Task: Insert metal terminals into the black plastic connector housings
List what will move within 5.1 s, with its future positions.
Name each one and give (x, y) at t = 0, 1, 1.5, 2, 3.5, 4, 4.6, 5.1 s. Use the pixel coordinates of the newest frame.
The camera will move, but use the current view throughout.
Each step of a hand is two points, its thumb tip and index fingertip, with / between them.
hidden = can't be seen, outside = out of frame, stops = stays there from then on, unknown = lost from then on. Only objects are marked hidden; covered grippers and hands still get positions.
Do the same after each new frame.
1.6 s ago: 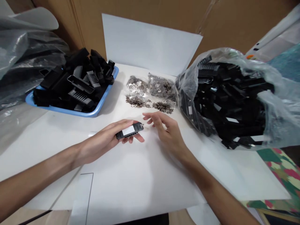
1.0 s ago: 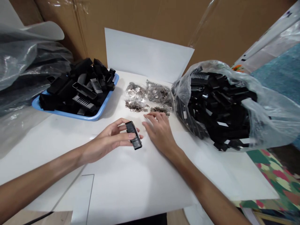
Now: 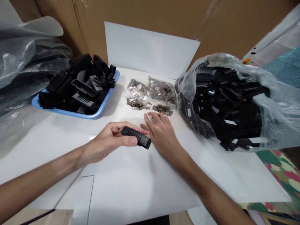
black plastic connector housing: (136, 137) (131, 133) (134, 137) (134, 139) (133, 135) (137, 141) (134, 139) (132, 136)
small metal terminal: hidden (147, 129) (143, 134) (144, 135) (142, 132) hidden hidden hidden
left hand: (139, 139)/(143, 132) (140, 137)/(135, 131) (138, 142)/(138, 134) (139, 143)/(140, 136) (138, 140)/(137, 133) (137, 142)/(143, 137) (133, 140)/(140, 137) (133, 139)/(135, 136)
right hand: (144, 124)/(142, 117) (146, 131)/(148, 125) (145, 134)/(146, 128) (143, 135)/(145, 134) (145, 137)/(141, 133) (143, 136)/(144, 136) (141, 134)/(141, 134) (146, 137)/(139, 128)

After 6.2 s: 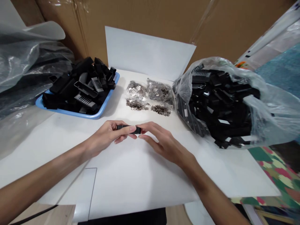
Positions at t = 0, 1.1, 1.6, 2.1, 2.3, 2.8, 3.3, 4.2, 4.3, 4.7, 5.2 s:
black plastic connector housing: (86, 89) (86, 89) (86, 89) (86, 89) (86, 89) (80, 87) (72, 83) (123, 128) (119, 130) (124, 134) (125, 133)
small white label: hidden hidden hidden hidden hidden hidden hidden hidden (109, 140) (128, 135) (125, 133)
left hand: (138, 130)/(134, 136) (136, 135)/(136, 141) (139, 134)/(140, 142) (139, 138)/(135, 142) (140, 153)/(132, 148) (80, 107)/(84, 104) (77, 89)/(81, 82) (127, 127)/(137, 122) (129, 135)/(138, 124) (130, 138)/(129, 134) (133, 138)/(130, 132)
right hand: (139, 137)/(132, 133) (217, 90)/(229, 79) (147, 147)/(139, 140) (150, 142)/(152, 142) (142, 151)/(144, 150) (129, 152)/(125, 141) (82, 167)/(88, 158) (107, 148)/(104, 148) (125, 135)/(126, 133) (137, 133)/(133, 129) (132, 131)/(132, 129)

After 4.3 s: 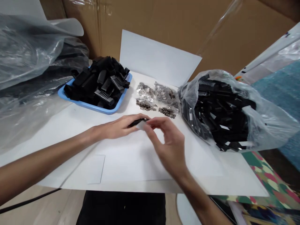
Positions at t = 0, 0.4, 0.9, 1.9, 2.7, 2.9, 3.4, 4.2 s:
black plastic connector housing: (137, 123) (139, 127) (141, 126) (145, 136) stops
black plastic connector housing: (117, 84) (117, 84) (117, 84) (117, 84) (143, 122) (144, 127) (148, 128) (136, 113)
small white label: (141, 126) (150, 125) (146, 125) (146, 135) stops
small white label: hidden hidden hidden hidden (161, 122) (150, 127) (146, 129) hidden
left hand: (145, 128)/(151, 121) (143, 133)/(141, 129) (146, 132)/(141, 127) (139, 118)/(143, 104) (154, 109)/(147, 122) (148, 108)/(149, 131) (157, 112)/(155, 132) (142, 115)/(141, 115)
right hand: (145, 127)/(146, 125) (151, 127)/(150, 124) (146, 126)/(147, 124) (159, 119)/(160, 116) (159, 125)/(161, 121) (150, 129)/(150, 126) (145, 132)/(145, 128) (168, 108)/(167, 110)

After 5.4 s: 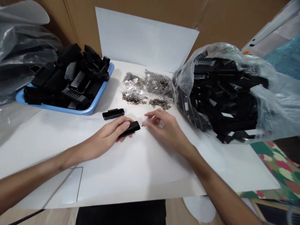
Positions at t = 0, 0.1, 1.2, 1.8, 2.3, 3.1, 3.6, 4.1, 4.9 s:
black plastic connector housing: (129, 129) (129, 129) (129, 135) (131, 136) (131, 133) (128, 131) (127, 131) (118, 127) (117, 129)
small metal terminal: (143, 126) (143, 123) (144, 130) (141, 131) (146, 130) hidden hidden hidden hidden
left hand: (130, 121)/(135, 126) (131, 121)/(134, 125) (135, 140)/(140, 132) (138, 141)/(140, 132) (132, 140)/(145, 129) (131, 137)/(140, 133) (132, 137)/(139, 135) (130, 130)/(136, 123) (131, 128)/(131, 136)
right hand: (144, 122)/(145, 119) (145, 122)/(143, 122) (145, 130)/(144, 130) (141, 131)/(139, 127) (138, 135)/(136, 129) (137, 134)/(136, 130) (137, 135)/(135, 130) (133, 133)/(130, 122) (139, 135)/(125, 128)

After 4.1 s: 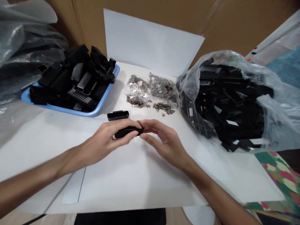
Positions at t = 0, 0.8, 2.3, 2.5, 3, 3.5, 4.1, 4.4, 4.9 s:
small metal terminal: hidden hidden hidden (143, 122) (139, 118) (140, 119) (139, 121) (138, 121) (136, 120)
left hand: (137, 134)/(142, 127) (138, 132)/(136, 139) (136, 140)/(138, 134) (130, 134)/(131, 127) (129, 135)/(129, 132) (131, 138)/(129, 134) (129, 133)/(129, 129) (131, 133)/(133, 126) (130, 132)/(126, 129)
right hand: (140, 137)/(137, 125) (146, 140)/(132, 132) (144, 112)/(144, 117) (142, 119)/(142, 121) (142, 119)/(138, 117) (138, 122)/(138, 116) (141, 119)/(137, 122) (146, 116)/(139, 119) (139, 118)/(135, 116)

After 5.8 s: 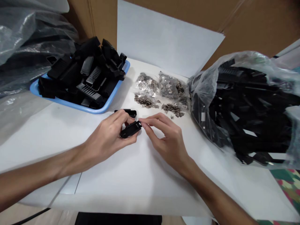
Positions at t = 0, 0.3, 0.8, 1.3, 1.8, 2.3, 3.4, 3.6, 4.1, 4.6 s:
black plastic connector housing: (131, 129) (132, 130) (135, 134) (133, 132) (133, 132) (133, 132) (130, 120) (129, 120) (131, 128) (129, 129)
left hand: (134, 130)/(132, 127) (135, 131)/(132, 128) (138, 133)/(137, 131) (135, 133)/(134, 128) (138, 135)/(145, 127) (139, 135)/(147, 128) (139, 117)/(140, 118) (139, 116)/(138, 120) (139, 130)/(149, 126) (138, 129)/(145, 126)
right hand: (146, 124)/(137, 123) (143, 124)/(142, 118) (143, 131)/(144, 130) (144, 133)/(141, 125) (143, 132)/(142, 126) (144, 132)/(142, 126) (148, 125)/(136, 117) (146, 125)/(137, 120) (143, 131)/(147, 111) (147, 131)/(143, 113)

